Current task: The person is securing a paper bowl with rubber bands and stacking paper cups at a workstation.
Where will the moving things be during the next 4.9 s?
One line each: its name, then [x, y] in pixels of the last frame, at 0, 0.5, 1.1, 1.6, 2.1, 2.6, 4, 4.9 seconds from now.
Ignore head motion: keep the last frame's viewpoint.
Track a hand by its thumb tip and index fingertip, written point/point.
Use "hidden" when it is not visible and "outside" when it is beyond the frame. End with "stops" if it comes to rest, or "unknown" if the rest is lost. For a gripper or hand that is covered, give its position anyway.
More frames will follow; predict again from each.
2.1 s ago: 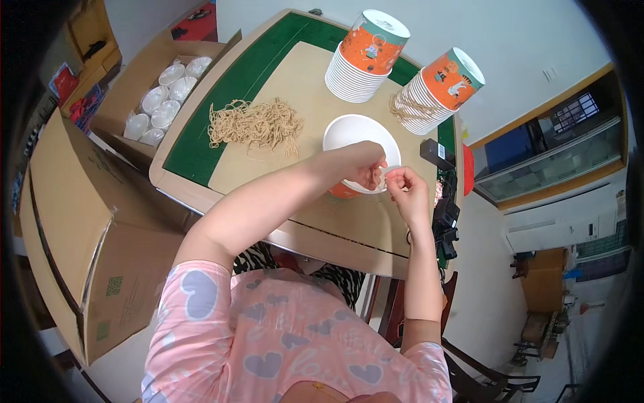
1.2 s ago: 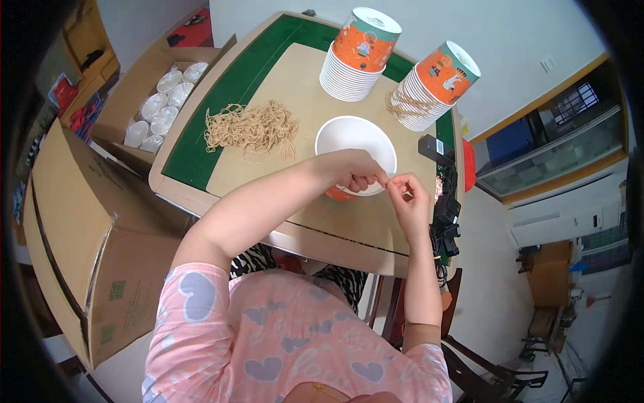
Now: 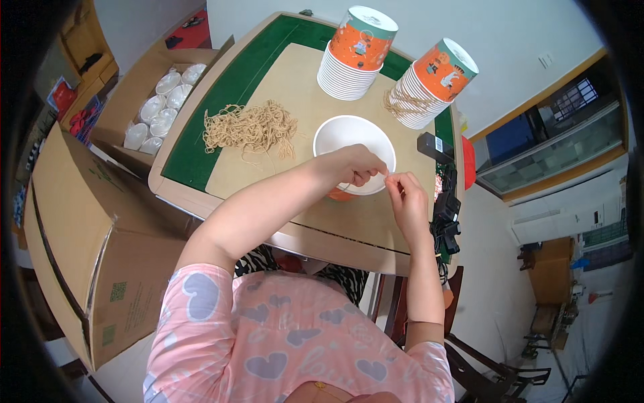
orange and white paper bucket: [354, 155] [353, 155] [355, 156] [354, 156] [354, 157] [351, 156] [340, 169] [335, 180]
piece of tan twine: [358, 178] [382, 180] [386, 180] [385, 178] [388, 180] [383, 177] [368, 201] [360, 216]
left hand: [384, 175]/[374, 169] [383, 179]/[382, 176] [385, 185]/[384, 183] [384, 180]/[381, 177] [384, 181]/[378, 180] [379, 178]/[374, 175] [368, 203]/[371, 196] [357, 220]/[355, 214]
right hand: [388, 182]/[392, 182] [387, 182]/[387, 183] [395, 178]/[393, 177] [391, 181]/[390, 178] [392, 181]/[390, 180] [388, 180]/[386, 179] [373, 204]/[381, 191] [362, 220]/[366, 217]

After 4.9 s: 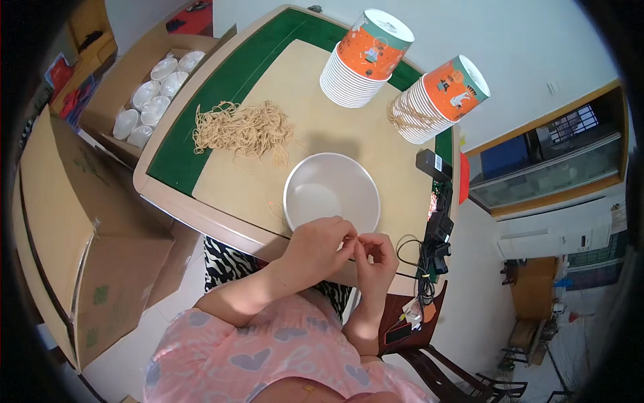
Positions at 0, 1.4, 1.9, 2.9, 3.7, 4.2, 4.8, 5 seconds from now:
orange and white paper bucket: [331, 198] [335, 202] [338, 201] [338, 198] [337, 194] [330, 183] [358, 155] [357, 161]
piece of tan twine: [354, 239] [351, 230] [355, 229] [363, 231] [378, 229] [380, 216] [382, 202] [372, 185]
left hand: [352, 244]/[350, 237] [349, 233]/[349, 229] [350, 226]/[347, 223] [362, 234]/[355, 229] [382, 213]/[377, 215] [386, 213]/[382, 215] [398, 177]/[399, 186] [390, 169]/[390, 173]
right hand: [356, 242]/[360, 239] [357, 237]/[361, 236] [361, 236]/[362, 235] [373, 232]/[376, 229] [370, 236]/[375, 236] [374, 218]/[376, 220] [372, 196]/[371, 192] [370, 199]/[368, 203]

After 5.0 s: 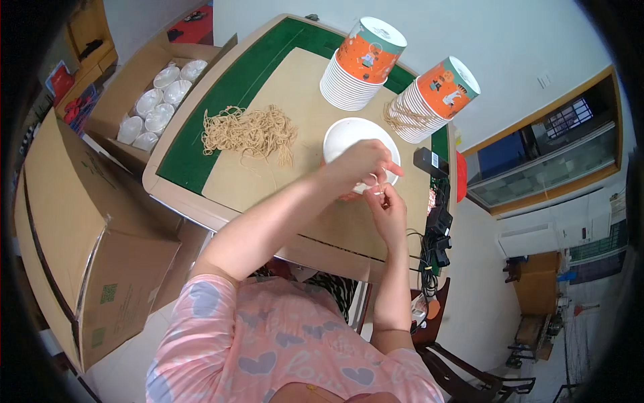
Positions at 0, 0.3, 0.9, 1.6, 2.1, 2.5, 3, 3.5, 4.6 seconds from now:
orange and white paper bucket: [360, 155] [353, 207] [357, 199] [359, 197] [367, 188] stops
piece of tan twine: [374, 180] [368, 176] [358, 154] [373, 155] [339, 186] [336, 209] [347, 206] [349, 200] [352, 196]
left hand: [391, 164]/[390, 167] [354, 163]/[350, 168] [350, 147]/[356, 139] [377, 142]/[380, 137] [324, 242]/[337, 219] [321, 244]/[330, 234] [337, 236]/[341, 224] [344, 247]/[346, 247] [342, 239]/[328, 253]
right hand: [373, 193]/[371, 198] [386, 201]/[392, 186] [374, 166]/[378, 161] [374, 165]/[377, 156] [317, 258]/[311, 250] [383, 247]/[381, 239] [360, 250]/[370, 241] [342, 257]/[349, 251] [340, 250]/[342, 249]

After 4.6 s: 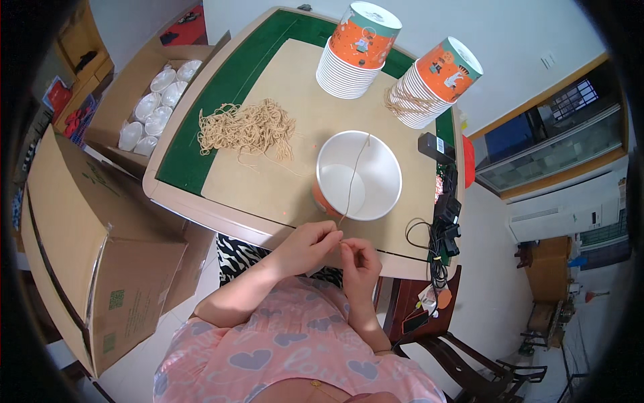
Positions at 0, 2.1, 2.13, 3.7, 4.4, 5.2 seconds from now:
orange and white paper bucket: [358, 176] [357, 174] [357, 174] [343, 168] stops
piece of tan twine: [350, 187] [350, 174] [350, 174] [327, 138] [315, 157] [322, 157]
left hand: [342, 234]/[328, 248] [354, 219]/[356, 214] [353, 219]/[357, 213] [363, 180]/[362, 158] [370, 191]/[365, 190] [368, 191]/[364, 190]
right hand: [342, 245]/[343, 244] [365, 220]/[364, 219] [365, 220]/[364, 219] [377, 189]/[380, 186] [391, 179]/[390, 177] [385, 190]/[388, 185]

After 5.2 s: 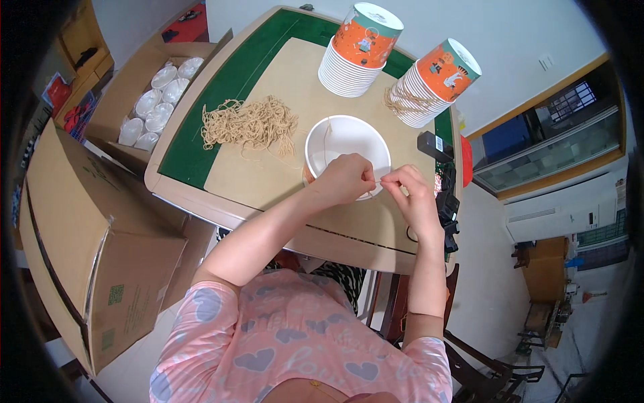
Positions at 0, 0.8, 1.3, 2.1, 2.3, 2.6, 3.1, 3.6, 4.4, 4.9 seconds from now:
left hand: [370, 186]/[365, 186] [375, 189]/[372, 176] [350, 192]/[361, 191] [370, 197]/[373, 192] [373, 193]/[371, 187] [364, 190]/[366, 186] [357, 195]/[359, 190] [361, 192]/[367, 187] [372, 181]/[367, 186] [367, 179]/[364, 185]
right hand: [387, 184]/[390, 179] [377, 181]/[380, 184] [373, 179]/[373, 183] [379, 182]/[377, 186] [378, 184]/[377, 188] [378, 184]/[375, 187] [378, 180]/[374, 185] [383, 176]/[379, 180] [380, 180]/[378, 180] [373, 192]/[375, 180]

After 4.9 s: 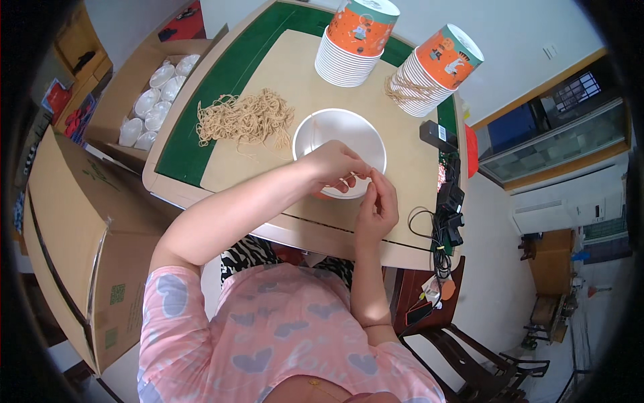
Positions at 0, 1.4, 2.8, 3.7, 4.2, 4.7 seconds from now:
left hand: [366, 171]/[363, 177] [357, 171]/[356, 171] [356, 180]/[360, 176] [352, 175]/[355, 167] stops
right hand: [372, 185]/[374, 172] [361, 183]/[367, 178] [366, 183]/[365, 182] [365, 179]/[365, 176] stops

